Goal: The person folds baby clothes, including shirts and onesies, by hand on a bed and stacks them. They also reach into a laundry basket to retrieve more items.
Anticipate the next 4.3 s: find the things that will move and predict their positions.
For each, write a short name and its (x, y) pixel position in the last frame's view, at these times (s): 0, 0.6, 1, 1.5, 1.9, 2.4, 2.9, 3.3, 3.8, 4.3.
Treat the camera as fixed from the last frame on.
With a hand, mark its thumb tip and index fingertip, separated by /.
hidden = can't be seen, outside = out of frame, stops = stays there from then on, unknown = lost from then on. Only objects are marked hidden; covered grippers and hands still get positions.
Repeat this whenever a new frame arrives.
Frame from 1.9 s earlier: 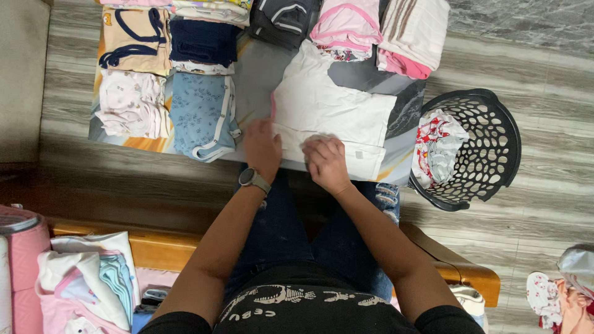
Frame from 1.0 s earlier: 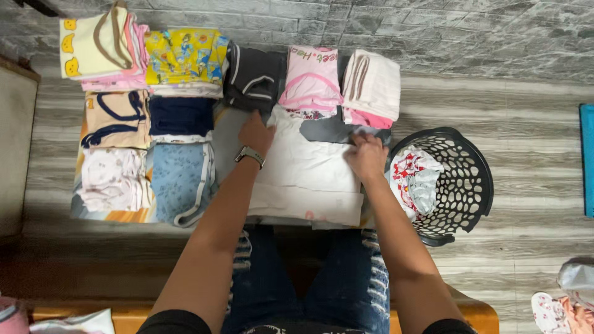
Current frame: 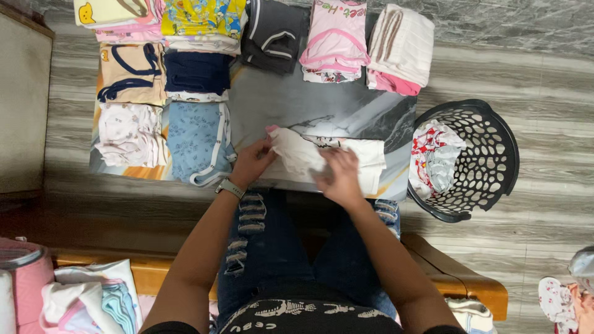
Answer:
left hand: (277, 154)/(276, 148) (273, 129)/(257, 127) (266, 127)/(261, 119) (266, 124)/(257, 111) (263, 121)/(259, 116) (285, 144)/(288, 134) (295, 150)/(285, 128) (316, 171)/(318, 155) (310, 176)/(311, 161) (333, 174)/(329, 152)
right hand: (313, 173)/(319, 151) (324, 154)/(327, 144) (357, 168)/(356, 156) (353, 169)/(355, 161) (335, 160)/(355, 142) (338, 155)/(351, 136) (352, 152)/(377, 142) (357, 157)/(366, 149) (320, 150)/(324, 127) (354, 163)/(369, 161)

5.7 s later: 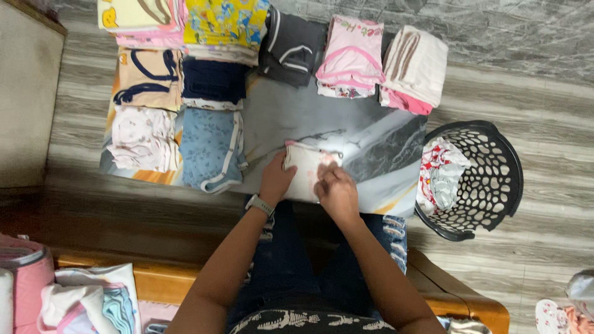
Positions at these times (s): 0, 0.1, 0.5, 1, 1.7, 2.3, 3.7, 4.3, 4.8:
white baby shirt with pink trim: (309, 173) (307, 173) (302, 168) (303, 169) (301, 172) (329, 136) (355, 54) (191, 35) (166, 40)
left hand: (294, 166)/(288, 151) (292, 168)/(285, 153) (300, 176)/(297, 160) (317, 202)/(324, 178) (308, 212)/(318, 180) (318, 123)/(317, 124) (332, 67)/(331, 58) (195, 64)/(193, 63) (183, 60)/(175, 58)
right hand: (318, 185)/(321, 174) (316, 185)/(319, 175) (296, 149)/(299, 134) (453, 159)/(463, 157) (322, 171)/(335, 169) (352, 139)/(352, 118) (369, 80)/(383, 59) (225, 26)/(226, 11) (182, 11)/(169, 0)

